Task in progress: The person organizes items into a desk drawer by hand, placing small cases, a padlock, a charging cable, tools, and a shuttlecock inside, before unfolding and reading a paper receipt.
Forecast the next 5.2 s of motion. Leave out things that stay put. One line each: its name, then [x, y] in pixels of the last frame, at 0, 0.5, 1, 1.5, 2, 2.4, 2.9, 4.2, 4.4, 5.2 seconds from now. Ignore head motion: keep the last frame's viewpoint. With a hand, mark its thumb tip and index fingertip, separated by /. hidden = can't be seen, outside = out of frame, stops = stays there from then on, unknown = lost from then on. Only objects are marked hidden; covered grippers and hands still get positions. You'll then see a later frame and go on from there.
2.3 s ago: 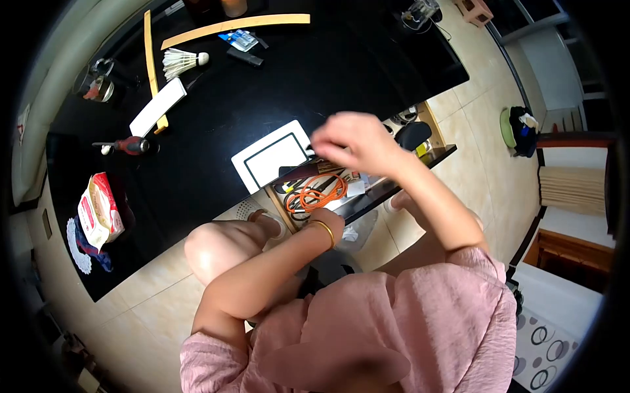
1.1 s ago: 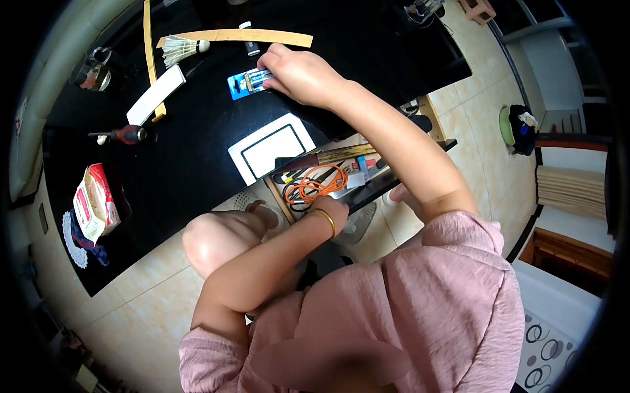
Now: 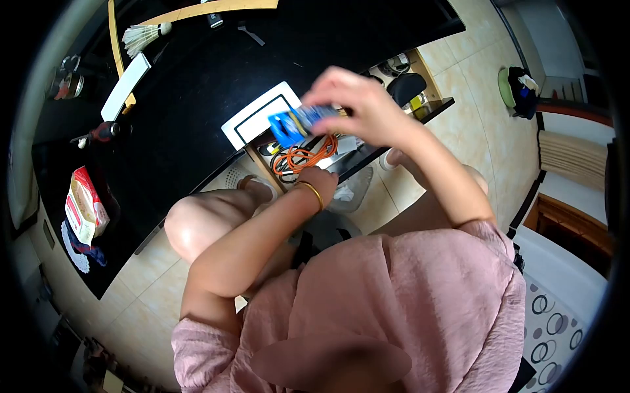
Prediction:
blue battery pack: [300, 124] [335, 132] [376, 98] [360, 93] stops
slim black case: hidden hidden hidden hidden [394, 100] [378, 108] stops
curved wooden strip: [206, 8] [206, 8] [206, 8] [206, 8] [206, 8] [206, 8] [206, 8] [412, 107] [423, 122] [391, 141]
right hand: [316, 130]/[308, 108] [342, 138]/[341, 124] [385, 102]/[384, 92] [395, 75]/[390, 77] [398, 90]/[393, 87] [402, 79]/[401, 77] [325, 33]/[324, 17] [461, 151]/[462, 136] [471, 160]/[471, 142] [424, 150]/[421, 131]

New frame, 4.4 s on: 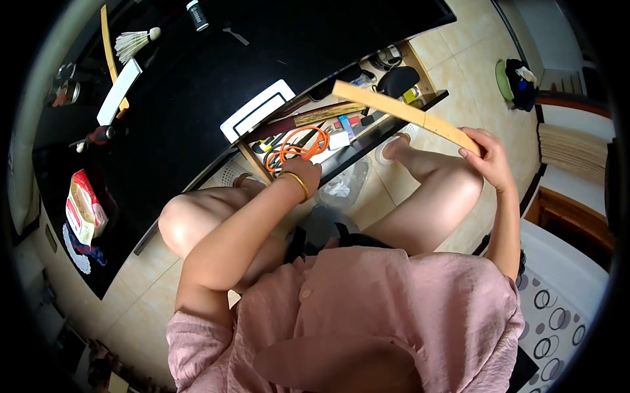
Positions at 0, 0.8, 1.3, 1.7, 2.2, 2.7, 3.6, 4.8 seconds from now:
curved wooden strip: [411, 114] [376, 134] [366, 136] [355, 145] [342, 143] stops
small dark bottle with white cap: [197, 16] [197, 16] [197, 16] [197, 16] [197, 16] [197, 16] [197, 16] [185, 6]
left hand: [316, 180]/[308, 173] [318, 191]/[307, 182] [322, 192]/[311, 180] [320, 192]/[310, 179] [320, 191]/[310, 180] [320, 190]/[310, 180] [319, 189]/[309, 179] [314, 185]/[314, 181]
right hand: [463, 152]/[463, 133] [415, 143]/[411, 123] [408, 125]/[402, 109] [391, 122]/[384, 118] [335, 142]/[338, 133] [337, 147]/[337, 134] [355, 126]/[358, 125] [188, 24]/[201, 3]

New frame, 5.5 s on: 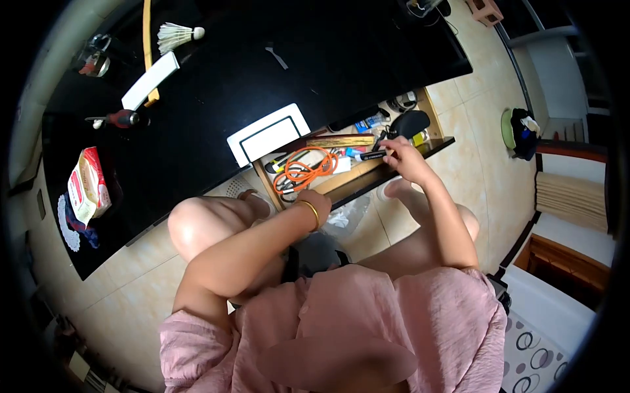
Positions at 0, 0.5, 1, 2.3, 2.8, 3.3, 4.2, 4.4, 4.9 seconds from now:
small black brush: [277, 57] [277, 57] [307, 63] hidden hidden [389, 151] stops
white shuttlecock: [179, 36] [179, 36] [179, 36] [177, 35] [368, 105] [430, 125] [418, 103] [416, 102] [407, 98]
left hand: [320, 210]/[318, 205] [318, 214]/[320, 208] [320, 213]/[322, 206] [330, 206]/[332, 199] [326, 217]/[320, 205] stops
right hand: [385, 159]/[380, 144] [284, 70]/[294, 62] [311, 74]/[309, 64] [188, 42]/[192, 27] [354, 132]/[364, 113] [421, 136]/[427, 133] [406, 104]/[412, 103] [413, 104]/[430, 104] [409, 104]/[410, 101]

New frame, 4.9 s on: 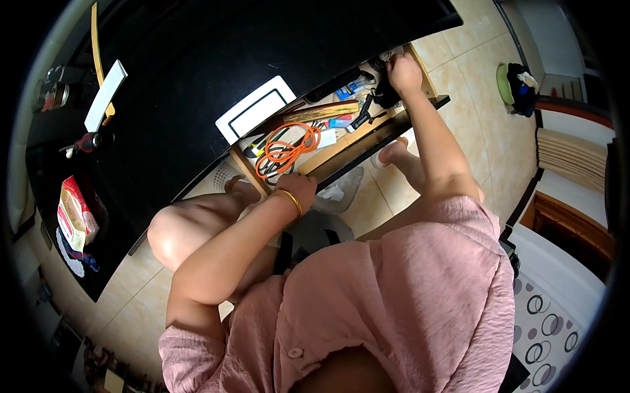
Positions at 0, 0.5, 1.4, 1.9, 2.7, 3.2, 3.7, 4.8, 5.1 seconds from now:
white paper receipt: [105, 96] [105, 96] [111, 92] [332, 89] [322, 139] [336, 179] [349, 168] [360, 172] [362, 175]
left hand: [312, 197]/[305, 185] [308, 196]/[306, 189] [310, 191]/[311, 185] [328, 188]/[321, 171] [351, 155]/[341, 142] [347, 186]/[346, 187] [341, 156]/[361, 177] [355, 163]/[359, 166] [360, 181]/[360, 169]
right hand: [394, 63]/[394, 60] [404, 71]/[407, 53] [126, 75]/[129, 69] [365, 115]/[355, 120] [348, 175]/[351, 162] [344, 170]/[339, 171] [369, 164]/[358, 163] [376, 168]/[373, 149] [381, 163]/[376, 148]

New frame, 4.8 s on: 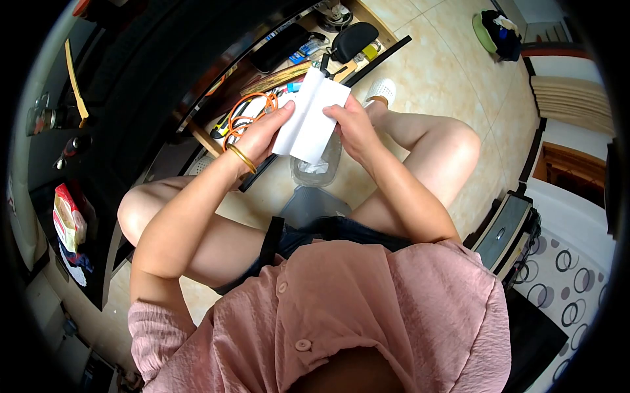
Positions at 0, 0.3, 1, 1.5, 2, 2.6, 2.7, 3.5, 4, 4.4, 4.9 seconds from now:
white paper receipt: [311, 117] [312, 118] [304, 108] [304, 101] [302, 101] [297, 102] [292, 103] [293, 102] [293, 102] [294, 104] [285, 104]
left hand: [291, 100]/[307, 110] [304, 120]/[310, 113] [305, 119]/[298, 103] [295, 110]/[296, 101] [293, 109]/[295, 101] [296, 112]/[296, 102] [295, 116]/[294, 104] unknown
right hand: [326, 107]/[321, 91] [327, 98]/[320, 87] [309, 111]/[309, 97] [322, 112]/[314, 87] [320, 112]/[312, 88] [314, 115]/[306, 89] [314, 109]/[314, 77] [318, 110]/[320, 73] [317, 110]/[318, 73] [318, 112]/[318, 75] [295, 124]/[298, 107]

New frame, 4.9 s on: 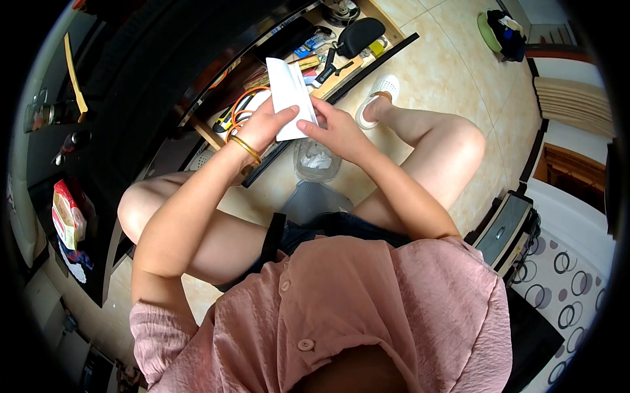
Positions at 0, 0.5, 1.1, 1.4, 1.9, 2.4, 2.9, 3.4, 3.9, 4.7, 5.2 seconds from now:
white paper receipt: [291, 99] [296, 90] [294, 87] [294, 86] [294, 86] [293, 87] [292, 89] [304, 117] [299, 117] [324, 151] [293, 159]
left hand: [298, 108]/[298, 97] [282, 96]/[284, 88] [281, 94]/[282, 86] [280, 93]/[281, 85] [280, 94]/[282, 85] [280, 94]/[283, 86] [290, 98]/[290, 88] [295, 107]/[301, 94] [297, 130]/[300, 131] [286, 134]/[284, 118] [280, 123]/[278, 119]
right hand: [302, 119]/[305, 102] [334, 93]/[322, 86] [336, 91]/[323, 84] [339, 90]/[326, 82] [338, 90]/[326, 82] [336, 91]/[323, 84] [311, 114]/[308, 99] [309, 115]/[323, 81] [307, 110]/[308, 76] [338, 150]/[335, 145] [173, 132]/[170, 124]

